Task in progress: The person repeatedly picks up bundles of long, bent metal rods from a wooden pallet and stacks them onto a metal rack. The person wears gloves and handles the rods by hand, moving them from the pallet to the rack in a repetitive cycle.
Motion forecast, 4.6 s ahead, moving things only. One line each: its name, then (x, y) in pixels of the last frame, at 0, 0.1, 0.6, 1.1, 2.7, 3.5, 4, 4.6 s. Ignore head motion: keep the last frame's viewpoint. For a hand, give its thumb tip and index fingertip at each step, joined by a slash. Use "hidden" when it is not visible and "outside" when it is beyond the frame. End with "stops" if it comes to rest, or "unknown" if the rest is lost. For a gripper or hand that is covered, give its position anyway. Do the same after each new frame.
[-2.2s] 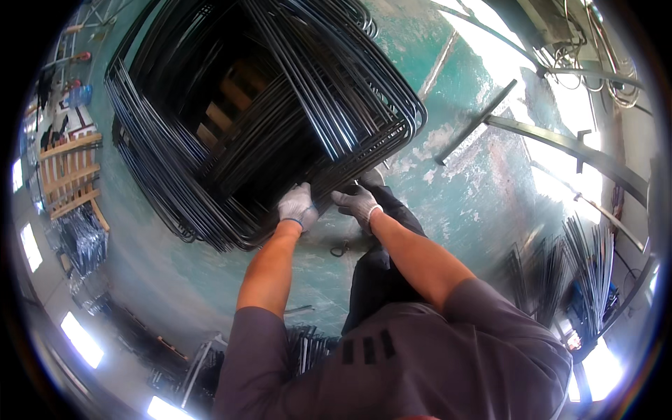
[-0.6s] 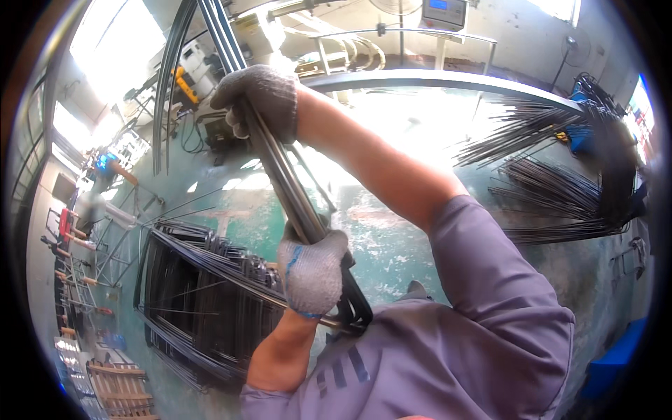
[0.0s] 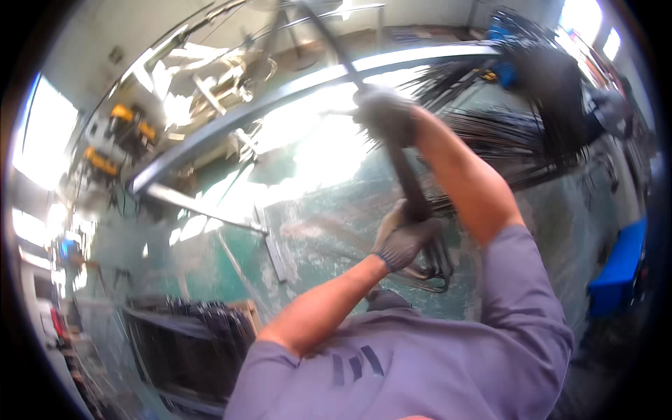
bundle of bent black metal rods: (399, 163) (431, 170) hidden hidden hidden hidden hidden hidden
bundle of bent black metal rods: hidden hidden hidden (164, 320) (164, 307) (167, 306) (156, 317) (134, 349)
left hand: (431, 223)/(424, 218) (432, 231)/(423, 227) (283, 334)/(281, 334) (278, 358)/(281, 358) (181, 318)/(190, 316) (203, 315)/(202, 317) (200, 327)/(198, 328) (201, 368)/(201, 368)
right hand: (365, 116)/(369, 117) (399, 118)/(402, 120) (462, 133)/(471, 131) (249, 264)/(249, 251) (206, 313)/(207, 312) (178, 315)/(182, 307) (179, 328)/(181, 327) (127, 344)/(128, 349)

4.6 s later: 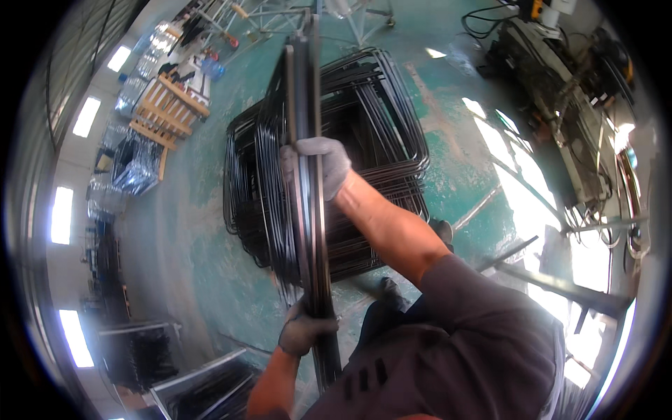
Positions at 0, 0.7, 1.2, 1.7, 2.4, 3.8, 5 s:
bundle of bent black metal rods: (307, 189) (470, 335) hidden hidden hidden hidden hidden
left hand: (337, 326)/(331, 306) (365, 419)/(369, 397) (453, 392)/(474, 373) (476, 381)/(482, 377) outside outside (444, 393)/(442, 386)
right hand: (300, 144)/(291, 151) (587, 316)/(573, 282) unknown

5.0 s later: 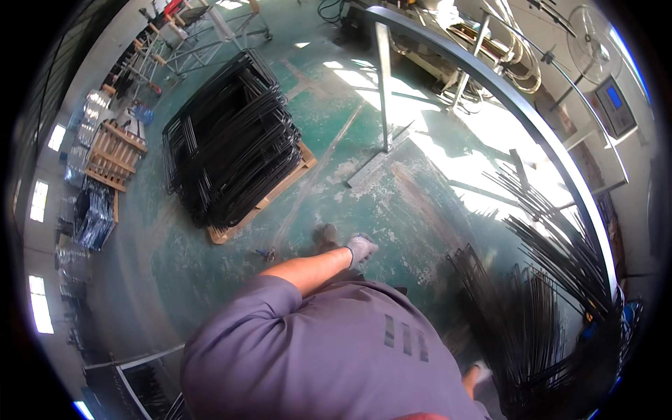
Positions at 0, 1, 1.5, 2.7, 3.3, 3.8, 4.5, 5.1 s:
bundle of bent black metal rods: hidden (259, 70) (262, 66) (238, 44) (302, 23) (605, 280) hidden hidden
left hand: (380, 248)/(376, 246) (276, 179)/(278, 182) (260, 124)/(261, 129) (243, 36)/(248, 37) (328, 0)/outside (533, 261)/(533, 260) (320, 222)/(322, 219) (229, 262)/(229, 261)
right hand: (483, 362)/(488, 366) (349, 143)/(364, 136) (286, 102)/(299, 97) (225, 69)/(229, 69) (261, 67)/(274, 64) (494, 282)/(500, 277) (420, 259)/(429, 253) (281, 188)/(277, 169)

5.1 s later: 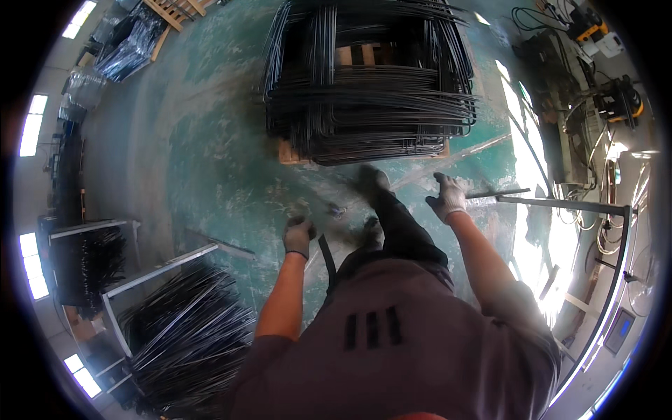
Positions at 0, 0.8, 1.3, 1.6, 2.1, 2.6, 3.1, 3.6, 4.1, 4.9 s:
bundle of bent black metal rods: (362, 103) (334, 103) (350, 84) (386, 65) (417, 120) (528, 258) (574, 362) (544, 390) (546, 395) hidden
left hand: (309, 224)/(305, 218) (288, 181)/(284, 176) (342, 118)/(335, 103) (365, 111)/(368, 108) (441, 46)/(438, 49) (551, 117)/(548, 123) (619, 308)/(615, 314) (546, 383)/(546, 375) (558, 348)/(561, 345) (410, 263)/(407, 255)
right hand: (429, 199)/(436, 174) (357, 119)/(355, 112) (378, 118)/(373, 115) (389, 85)/(386, 81) (356, 234)/(375, 194) (450, 281)/(489, 268) (535, 347)/(547, 344) (545, 393)/(544, 400) (555, 361)/(572, 353) (473, 278)/(480, 272)

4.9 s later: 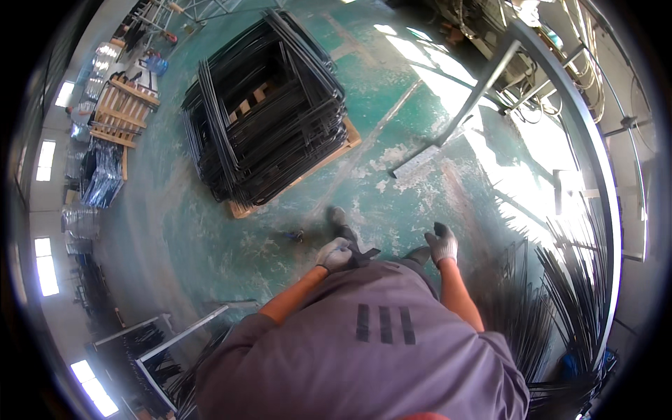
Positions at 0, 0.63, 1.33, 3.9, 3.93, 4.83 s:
bundle of bent black metal rods: (304, 136) (304, 136) (324, 137) hidden hidden hidden
left hand: (349, 250)/(346, 244) (285, 190)/(276, 172) (290, 164)/(286, 151) (361, 246)/(359, 241) (354, 248)/(352, 245) (289, 222)/(286, 222)
right hand: (429, 235)/(438, 225) (317, 184)/(329, 179) (308, 134)/(305, 134) (536, 350)/(539, 355) (526, 334)/(530, 338) (375, 150)/(390, 122)

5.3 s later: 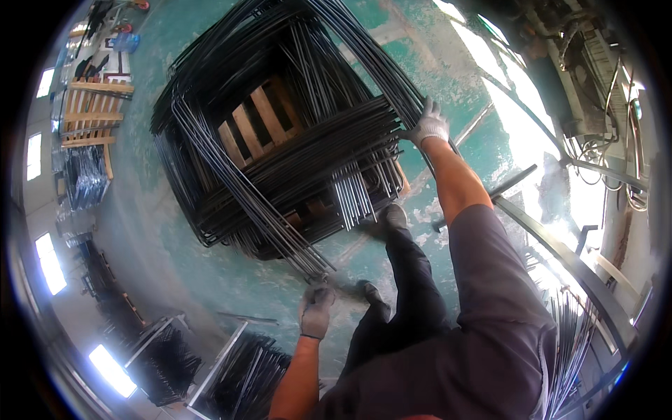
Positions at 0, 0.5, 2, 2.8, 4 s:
bundle of bent black metal rods: (378, 68) (366, 111) outside outside hidden
left hand: (330, 296)/(326, 289) (354, 225)/(348, 215) (307, 368)/(299, 363) (463, 343)/(469, 337) (364, 278)/(363, 272)
right hand: (405, 133)/(433, 98) (391, 206)/(407, 196) outside (496, 418)/(496, 417) (496, 272)/(503, 265)

